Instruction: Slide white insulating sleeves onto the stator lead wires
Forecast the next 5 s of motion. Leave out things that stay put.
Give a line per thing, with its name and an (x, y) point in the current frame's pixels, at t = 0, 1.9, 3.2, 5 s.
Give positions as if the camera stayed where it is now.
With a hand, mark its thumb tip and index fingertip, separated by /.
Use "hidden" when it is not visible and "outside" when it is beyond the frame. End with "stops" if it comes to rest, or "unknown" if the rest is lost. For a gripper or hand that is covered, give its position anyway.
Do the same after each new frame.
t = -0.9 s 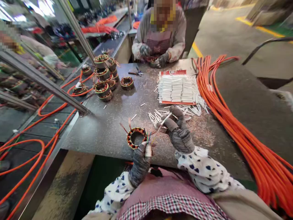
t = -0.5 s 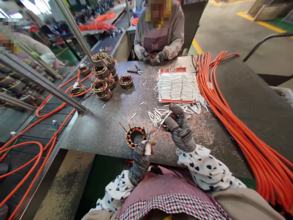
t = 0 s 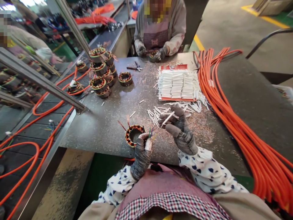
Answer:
orange power cable: hidden (153, 146) (153, 156) (142, 136)
right hand: (166, 126)/(172, 109) (191, 92)/(194, 90) (170, 125)/(171, 115) (153, 131)/(158, 128)

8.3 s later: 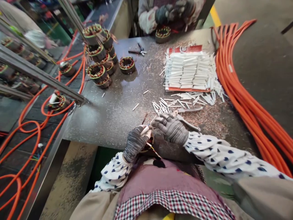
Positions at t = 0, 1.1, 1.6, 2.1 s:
copper-wound stator ring: (146, 141) (149, 143) (147, 141) (150, 147)
orange power cable: (145, 132) (145, 139) (144, 143) (146, 137)
left hand: (149, 130)/(151, 129) (150, 136)/(151, 132) (156, 146)/(152, 143) (154, 135)/(156, 131)
right hand: (152, 136)/(154, 130) (170, 133)/(170, 147) unknown

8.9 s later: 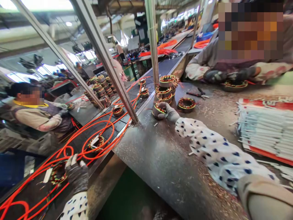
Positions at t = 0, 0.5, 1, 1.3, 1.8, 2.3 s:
copper-wound stator ring: (59, 174) (57, 184) stops
copper-wound stator ring: (159, 111) (198, 193) (204, 198) (201, 199) stops
orange power cable: (41, 199) outside stops
left hand: (86, 157)/(82, 152) (188, 193)/(182, 172) (197, 185)/(200, 177) (198, 186)/(196, 181) (181, 174)/(173, 166) (193, 171)/(189, 172)
right hand: (158, 116)/(158, 109) outside/(196, 215) (208, 201)/(216, 174) (204, 192)/(216, 170) (206, 195)/(220, 175) unknown

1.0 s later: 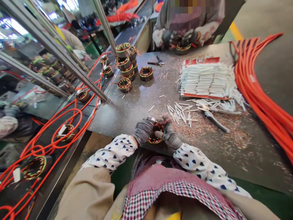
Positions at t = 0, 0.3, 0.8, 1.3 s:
left hand: (153, 128)/(155, 122) (151, 127)/(150, 124) (141, 124)/(137, 122) (147, 119)/(145, 121)

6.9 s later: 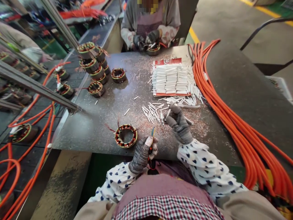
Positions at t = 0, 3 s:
thin white insulating sleeve: (168, 114) (162, 142)
right hand: (166, 117)/(167, 107) (194, 86)/(198, 81)

